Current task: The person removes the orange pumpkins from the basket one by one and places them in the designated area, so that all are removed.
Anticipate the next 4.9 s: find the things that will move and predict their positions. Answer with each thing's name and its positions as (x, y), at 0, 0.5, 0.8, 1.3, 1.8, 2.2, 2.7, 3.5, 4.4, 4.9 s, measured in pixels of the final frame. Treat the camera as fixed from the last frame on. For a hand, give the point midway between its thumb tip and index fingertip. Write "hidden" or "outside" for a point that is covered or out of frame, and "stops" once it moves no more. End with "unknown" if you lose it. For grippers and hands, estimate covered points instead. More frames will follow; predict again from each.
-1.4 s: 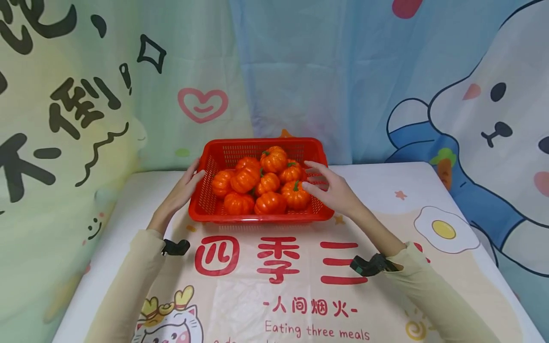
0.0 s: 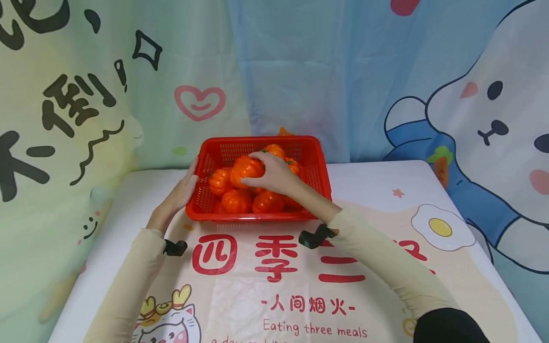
small orange pumpkin: (248, 171) (298, 200) (325, 205) (357, 196) (371, 188) (373, 186) (374, 181) (385, 183) (387, 186) (396, 194)
right hand: (254, 169) (307, 198) (333, 203) (365, 194) (379, 185) (383, 184) (386, 179) (395, 181) (397, 182) (402, 188)

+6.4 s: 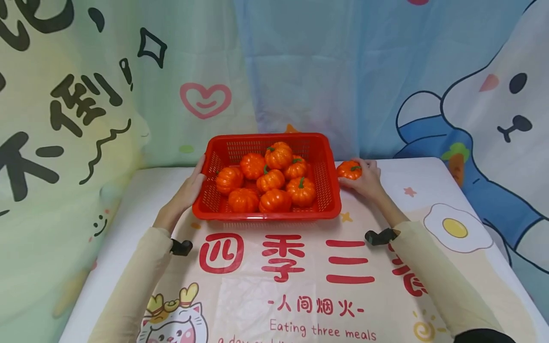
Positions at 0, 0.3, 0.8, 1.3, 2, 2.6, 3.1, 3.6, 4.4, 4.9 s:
small orange pumpkin: (278, 156) (278, 156) (278, 156) (278, 156) (278, 156) (276, 155) (276, 153) (293, 191) (322, 218) (349, 187)
right hand: (351, 169) (352, 170) (354, 169) (360, 169) (323, 181) (280, 153) (279, 150) (298, 186) (326, 214) (356, 183)

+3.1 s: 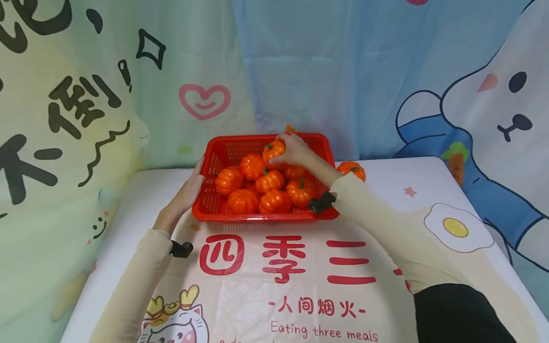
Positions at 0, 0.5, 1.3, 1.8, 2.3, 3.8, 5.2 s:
small orange pumpkin: (275, 153) (293, 191) (322, 219) (349, 187) (389, 160) (382, 174) (382, 172)
right hand: (278, 151) (298, 187) (326, 215) (356, 183) (395, 156) (390, 170) (392, 166)

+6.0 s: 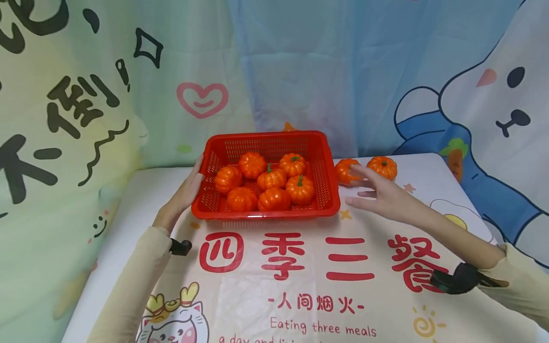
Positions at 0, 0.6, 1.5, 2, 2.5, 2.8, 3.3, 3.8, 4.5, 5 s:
small orange pumpkin: (228, 179) (228, 179) (228, 179) (228, 179) (226, 180) (226, 180) (235, 172) (291, 213) (321, 240) (366, 193)
right hand: (353, 182) (324, 217) (268, 184) (233, 169) (230, 174) (231, 176) (242, 170) (298, 208) (328, 233) (375, 189)

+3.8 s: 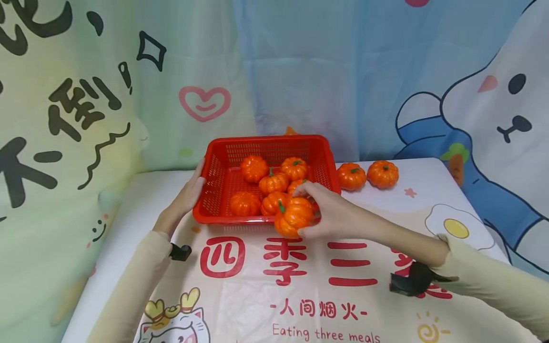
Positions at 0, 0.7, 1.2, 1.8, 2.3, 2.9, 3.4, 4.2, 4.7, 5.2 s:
small orange pumpkin: (294, 217) (325, 245) (369, 198) (422, 171) (418, 176) stops
right hand: (301, 213) (332, 238) (378, 193) (429, 171) (425, 177) (425, 177) (425, 176) (402, 182) (382, 201) (367, 215)

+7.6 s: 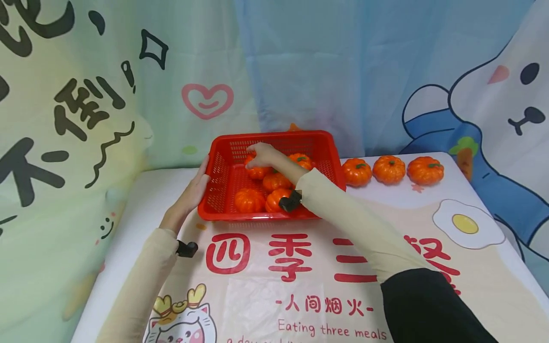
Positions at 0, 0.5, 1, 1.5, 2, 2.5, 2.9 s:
small orange pumpkin: (256, 166) (257, 166) (258, 166) (249, 167) (304, 245) (330, 245) (337, 244)
right hand: (253, 159) (256, 159) (258, 161) (251, 169) (307, 242) (331, 242) (339, 243)

